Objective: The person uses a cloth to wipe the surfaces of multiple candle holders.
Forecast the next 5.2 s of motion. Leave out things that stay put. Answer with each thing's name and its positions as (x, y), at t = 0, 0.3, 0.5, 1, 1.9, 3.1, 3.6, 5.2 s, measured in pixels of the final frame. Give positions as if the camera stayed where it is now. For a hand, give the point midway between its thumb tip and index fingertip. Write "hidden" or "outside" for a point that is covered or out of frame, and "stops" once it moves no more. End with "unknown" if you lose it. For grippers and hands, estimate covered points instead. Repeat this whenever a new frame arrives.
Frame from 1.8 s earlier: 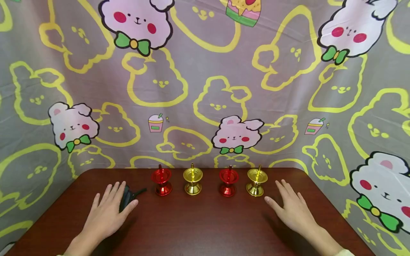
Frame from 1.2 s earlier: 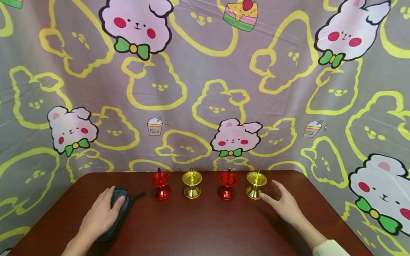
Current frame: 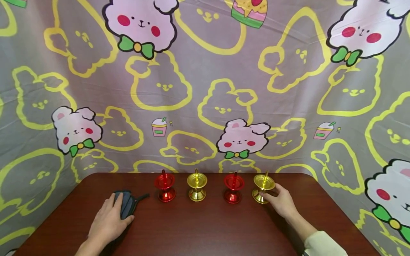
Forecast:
dark gray and pink cloth: (125, 208) (125, 207) (125, 207) (123, 206) (118, 208) (156, 222) (172, 222) (197, 241)
gold candle holder: (263, 188) (263, 188) (263, 188) (263, 188) (263, 194) (239, 222) (217, 230) (214, 234)
left hand: (127, 205) (125, 206) (123, 206) (119, 205) (117, 202) (162, 207) (178, 207) (192, 223)
right hand: (263, 191) (263, 190) (263, 189) (264, 189) (262, 193) (238, 222) (216, 230) (210, 236)

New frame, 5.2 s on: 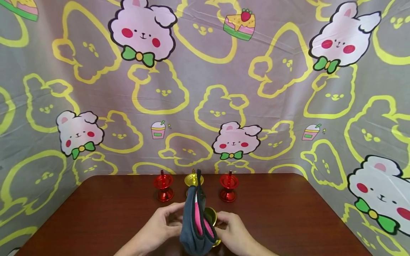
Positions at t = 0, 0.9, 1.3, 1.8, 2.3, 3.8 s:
dark gray and pink cloth: (195, 222) (198, 222) (199, 222) (202, 221) (197, 205) (195, 220)
gold candle holder: (211, 226) (213, 227) (214, 231) (217, 230) (215, 215) (213, 235)
left hand: (190, 216) (197, 222) (197, 221) (201, 218) (196, 208) (197, 224)
right hand: (207, 229) (205, 229) (205, 231) (206, 228) (208, 212) (208, 237)

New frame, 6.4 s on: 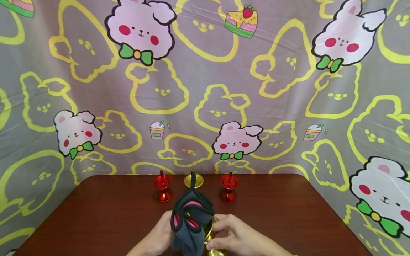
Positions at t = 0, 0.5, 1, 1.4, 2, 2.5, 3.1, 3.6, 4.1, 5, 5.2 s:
dark gray and pink cloth: (192, 221) (191, 214) (190, 207) (191, 205) (199, 204) (202, 198) (201, 198) (201, 199) (208, 193) (200, 199) (200, 200)
gold candle holder: (211, 238) (212, 234) (211, 218) (213, 215) (212, 226) (210, 222) (211, 223) (216, 216) (213, 217) (211, 223) (215, 222)
right hand: (206, 245) (210, 240) (209, 220) (207, 220) (206, 221) (206, 218) (205, 218) (208, 211) (210, 210) (207, 217) (206, 217)

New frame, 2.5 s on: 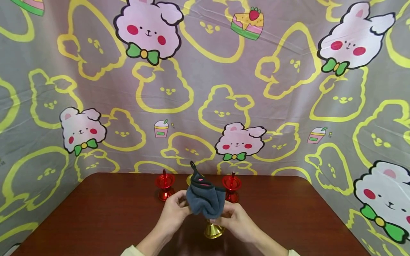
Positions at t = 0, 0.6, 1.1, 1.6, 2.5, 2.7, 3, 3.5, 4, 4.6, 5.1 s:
dark gray and pink cloth: (205, 197) (204, 197) (204, 198) (211, 192) (203, 198) (203, 200) (203, 203) (206, 203) (202, 204) (199, 200) (197, 200)
gold candle holder: (212, 221) (213, 222) (219, 216) (216, 216) (213, 223) (217, 221) (222, 216) (227, 220) (221, 222) (214, 226) (218, 222)
right hand: (208, 218) (207, 217) (210, 211) (213, 209) (210, 216) (209, 216) (213, 214) (218, 216) (211, 220) (212, 224) (215, 223)

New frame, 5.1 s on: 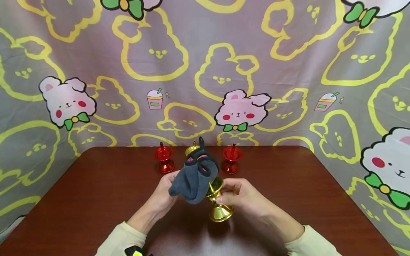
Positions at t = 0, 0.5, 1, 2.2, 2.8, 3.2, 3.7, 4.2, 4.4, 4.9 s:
dark gray and pink cloth: (195, 177) (191, 178) (194, 185) (206, 196) (203, 197) (201, 199) (200, 197) (202, 190) (199, 186) (200, 196)
gold candle holder: (217, 198) (219, 196) (225, 180) (215, 180) (213, 182) (213, 185) (213, 185) (217, 182) (215, 179) (213, 181)
left hand: (192, 180) (188, 181) (187, 186) (206, 192) (203, 190) (200, 191) (196, 187) (190, 192) (193, 190) (198, 190)
right hand: (214, 199) (216, 196) (224, 178) (218, 184) (218, 184) (216, 179) (214, 186) (219, 181) stops

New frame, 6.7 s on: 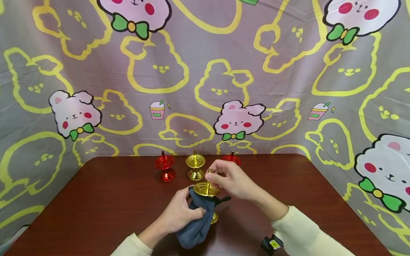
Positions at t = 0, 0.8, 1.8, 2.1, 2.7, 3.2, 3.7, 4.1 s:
dark gray and pink cloth: (197, 218) (188, 212) (195, 210) (193, 210) (182, 218) (184, 211) stops
gold candle holder: (207, 197) (203, 197) (204, 193) (204, 193) (200, 203) (199, 193) stops
left hand: (206, 201) (206, 198) (206, 198) (203, 199) (202, 205) (201, 196) stops
right hand: (206, 179) (205, 174) (206, 191) (203, 190) (208, 196) (208, 194) (202, 194) (199, 194)

